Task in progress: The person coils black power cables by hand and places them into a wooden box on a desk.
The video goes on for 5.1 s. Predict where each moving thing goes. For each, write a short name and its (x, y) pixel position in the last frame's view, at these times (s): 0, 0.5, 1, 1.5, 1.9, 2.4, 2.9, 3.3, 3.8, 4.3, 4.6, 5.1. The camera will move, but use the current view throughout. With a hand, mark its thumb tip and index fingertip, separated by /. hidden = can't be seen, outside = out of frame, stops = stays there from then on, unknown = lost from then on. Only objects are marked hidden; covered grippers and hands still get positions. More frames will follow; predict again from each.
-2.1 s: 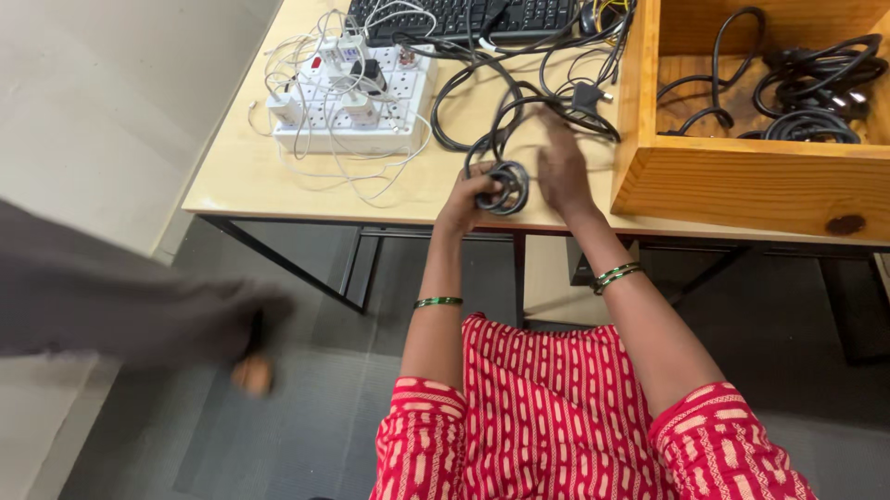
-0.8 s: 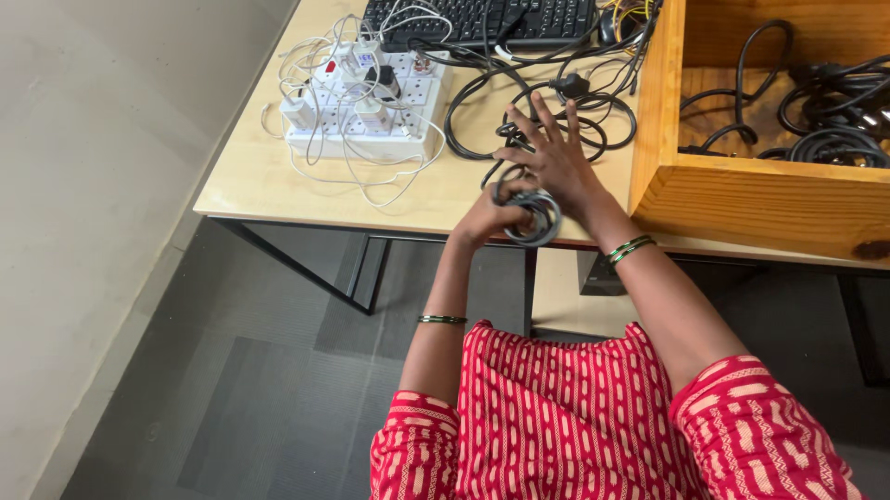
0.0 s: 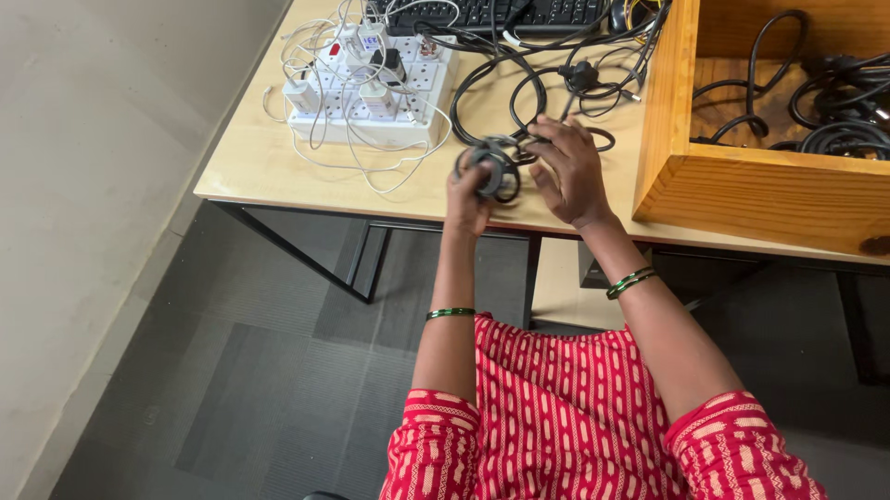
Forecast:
black power cable: (489, 172) (512, 173) (517, 177) (542, 176) (538, 177) (535, 188) (542, 175) (509, 158) (530, 166) (534, 163) (513, 169) (504, 161)
left hand: (486, 168)/(486, 151) (512, 175)/(491, 137) (517, 179)/(513, 150) (530, 177)/(524, 159) (525, 179)/(523, 160) (524, 187)/(521, 165) (528, 176)/(514, 156) (502, 166)/(492, 153) (528, 174)/(523, 139) (524, 160)/(521, 147) (506, 157)/(503, 148) (495, 151)/(494, 143)
right hand: (531, 166)/(528, 151) (538, 168)/(526, 138) (556, 141)/(545, 133) (596, 134)/(586, 119) (580, 141)/(558, 119) (559, 173)/(554, 159) (551, 150)/(561, 147) (513, 170)/(531, 153) (543, 166)/(546, 153) (534, 166)/(545, 143) (565, 133)/(572, 138) (587, 58)/(586, 85)

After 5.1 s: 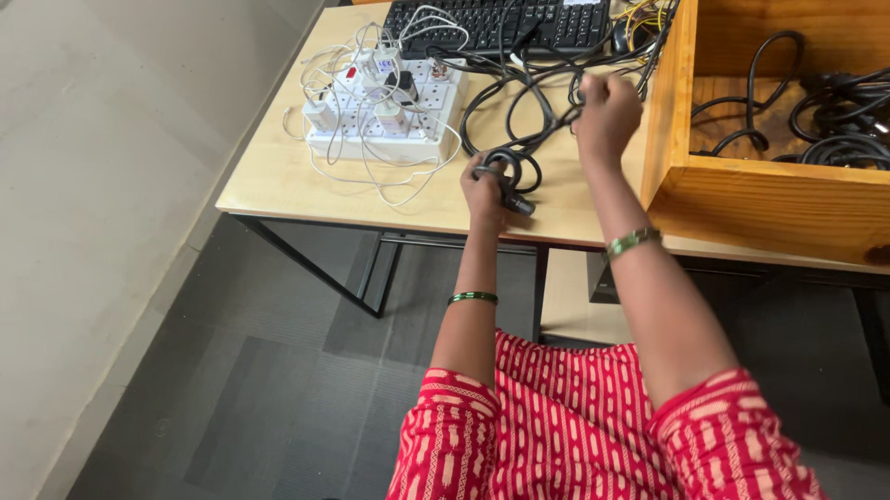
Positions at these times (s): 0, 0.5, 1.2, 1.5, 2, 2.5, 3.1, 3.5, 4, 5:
black power cable: (509, 175) (504, 176) (497, 173) (505, 173) (497, 165) (504, 166) (510, 165) (507, 166) (528, 157) (522, 167)
left hand: (501, 165)/(499, 157) (500, 166)/(500, 160) (485, 162)/(484, 152) (495, 163)/(493, 157) (485, 167)/(481, 152) (492, 165)/(491, 155) (505, 169)/(503, 156) (503, 169)/(496, 150) (519, 169)/(519, 134) (513, 172)/(513, 144)

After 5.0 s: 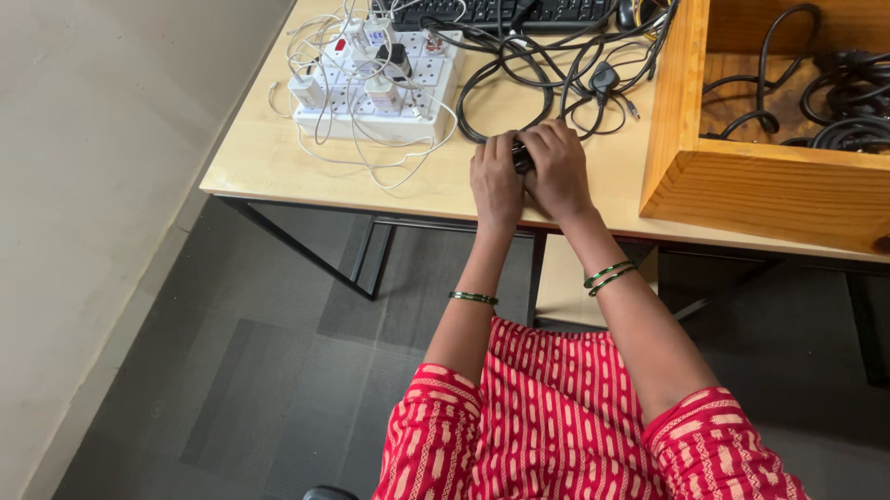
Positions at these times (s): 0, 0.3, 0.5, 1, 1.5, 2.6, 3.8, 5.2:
black power cable: (521, 156) (521, 159) (521, 162) (495, 142) (535, 136) (530, 139) (524, 147) (493, 143)
left hand: (511, 160)/(512, 131) (502, 171)/(512, 131) (497, 172)/(512, 130) (484, 151)/(479, 139) (533, 155)/(502, 113) (525, 155)/(516, 120) (512, 160)/(514, 117) (478, 158)/(471, 133)
right hand: (533, 159)/(522, 136) (554, 154)/(533, 124) (570, 141)/(541, 114) (523, 146)/(530, 114) (557, 142)/(553, 101) (551, 149)/(548, 114) (539, 161)/(531, 126) (543, 151)/(535, 109)

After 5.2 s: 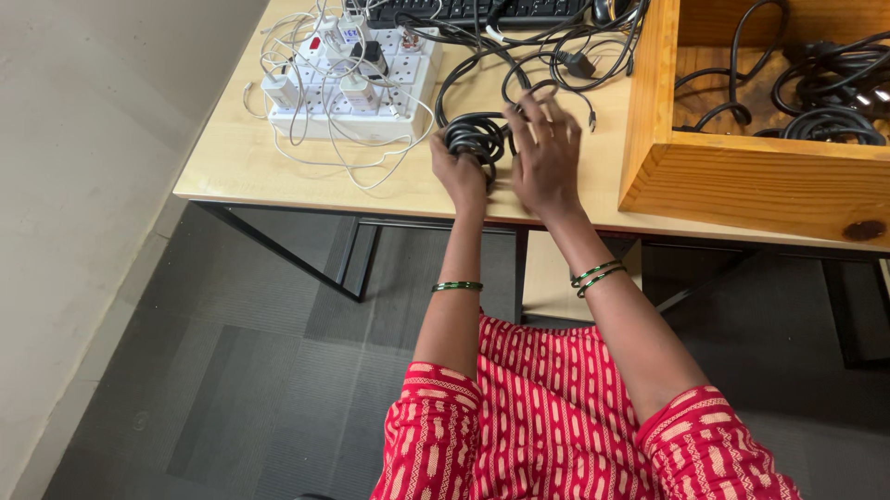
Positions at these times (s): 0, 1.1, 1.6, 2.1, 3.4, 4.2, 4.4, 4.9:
black power cable: (476, 140) (483, 141) (512, 132) (502, 156) (467, 150) (457, 144) (460, 146) (466, 146)
left hand: (462, 156)/(453, 131) (469, 155)/(464, 129) (509, 151)/(499, 135) (496, 164)/(495, 127) (454, 149)/(456, 136) (440, 143)/(441, 131) (442, 144)/(446, 133) (450, 141)/(450, 131)
right hand: (525, 147)/(515, 105) (487, 162)/(504, 130) (508, 147)/(524, 107) (504, 161)/(497, 136) (513, 152)/(502, 140) (548, 267)/(549, 279) (571, 184)/(551, 172) (567, 127)/(550, 113)

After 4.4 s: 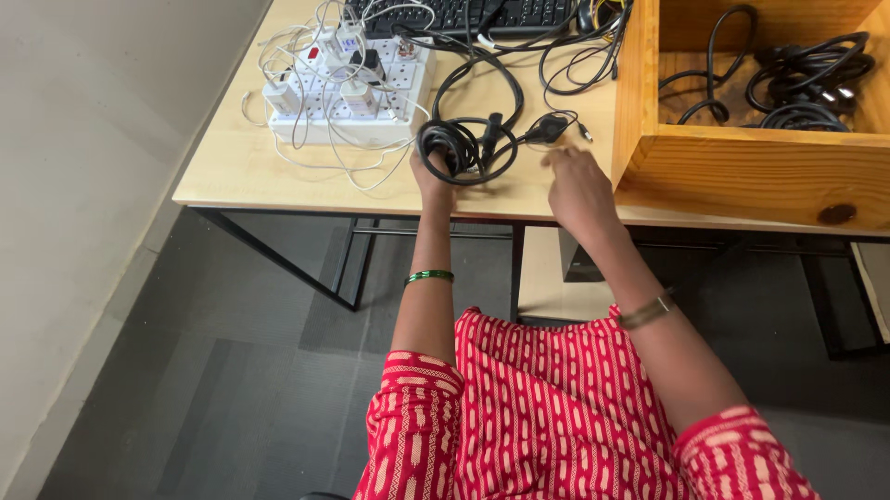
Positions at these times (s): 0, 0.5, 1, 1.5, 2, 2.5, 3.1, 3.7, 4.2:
black power cable: (456, 147) (462, 147) (458, 153) (462, 150) (492, 135) (531, 122) (535, 173) (528, 234) (479, 177)
left hand: (438, 145)/(442, 134) (446, 142)/(446, 133) (448, 145)/(448, 133) (449, 145)/(448, 135) (480, 145)/(474, 133) (519, 191)/(515, 174) (511, 207)/(489, 206) (529, 217)/(502, 210) (480, 161)/(463, 152)
right hand: (563, 178)/(544, 168) (558, 127)/(541, 114) (513, 205)/(532, 189) (523, 159)/(515, 178) (495, 139)/(505, 120) (542, 122)/(555, 109) (543, 167)/(550, 116) (546, 192)/(520, 190) (544, 208)/(537, 224)

